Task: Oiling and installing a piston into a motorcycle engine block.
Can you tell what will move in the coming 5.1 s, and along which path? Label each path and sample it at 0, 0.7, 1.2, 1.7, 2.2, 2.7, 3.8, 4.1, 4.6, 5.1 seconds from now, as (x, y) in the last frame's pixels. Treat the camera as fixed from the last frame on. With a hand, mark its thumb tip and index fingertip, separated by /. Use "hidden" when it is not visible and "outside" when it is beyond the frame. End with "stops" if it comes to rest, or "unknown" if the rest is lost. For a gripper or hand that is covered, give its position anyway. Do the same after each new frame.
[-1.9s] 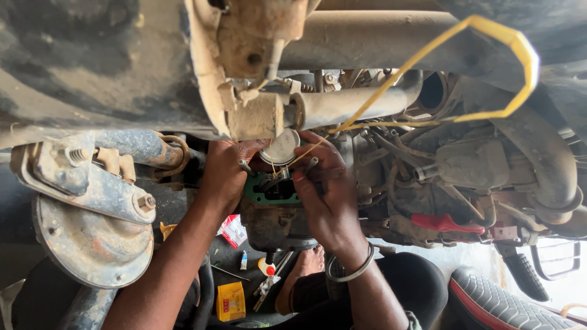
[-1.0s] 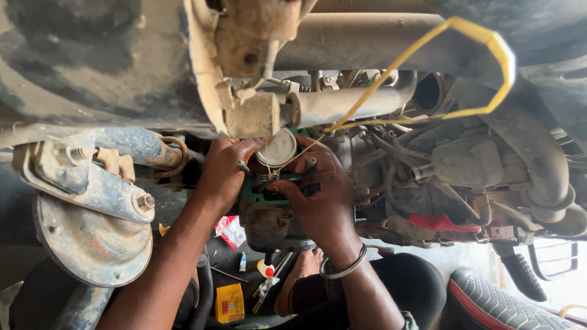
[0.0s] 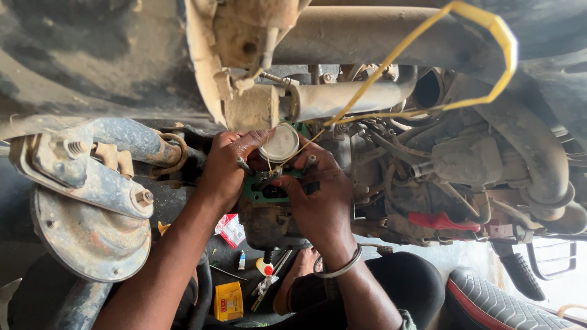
right hand: (280, 180)/(294, 158) (276, 181)/(292, 142) (277, 186)/(290, 142) (279, 183)/(293, 142) (287, 175)/(302, 139) (285, 169)/(302, 135) (282, 179)/(314, 137) (292, 176)/(306, 169) stops

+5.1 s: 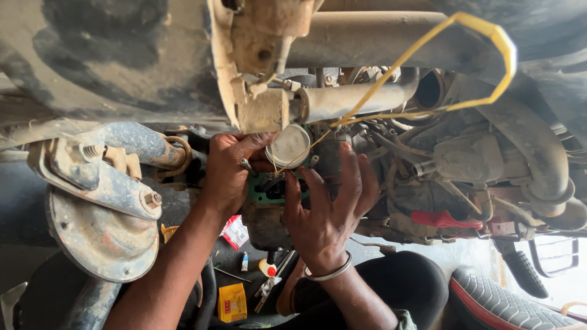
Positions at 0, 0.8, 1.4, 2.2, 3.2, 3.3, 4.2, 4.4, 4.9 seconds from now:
left hand: (266, 134)/(281, 134) (268, 128)/(282, 131) (272, 130)/(283, 128) (278, 129)/(298, 124) (283, 141)/(305, 124) (285, 141)/(305, 123) (254, 114)/(296, 122) (269, 127)/(290, 125) (272, 131)/(292, 123)

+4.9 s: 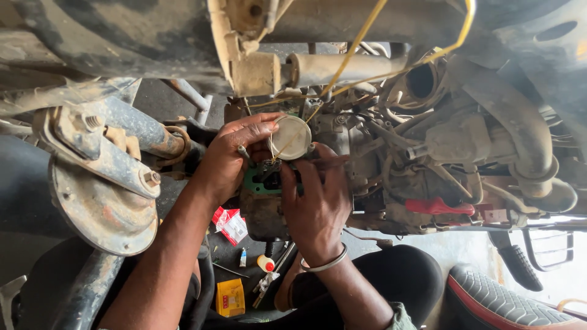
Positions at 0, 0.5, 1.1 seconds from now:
left hand: (270, 124)/(290, 117) (268, 123)/(280, 119) (264, 124)/(277, 120)

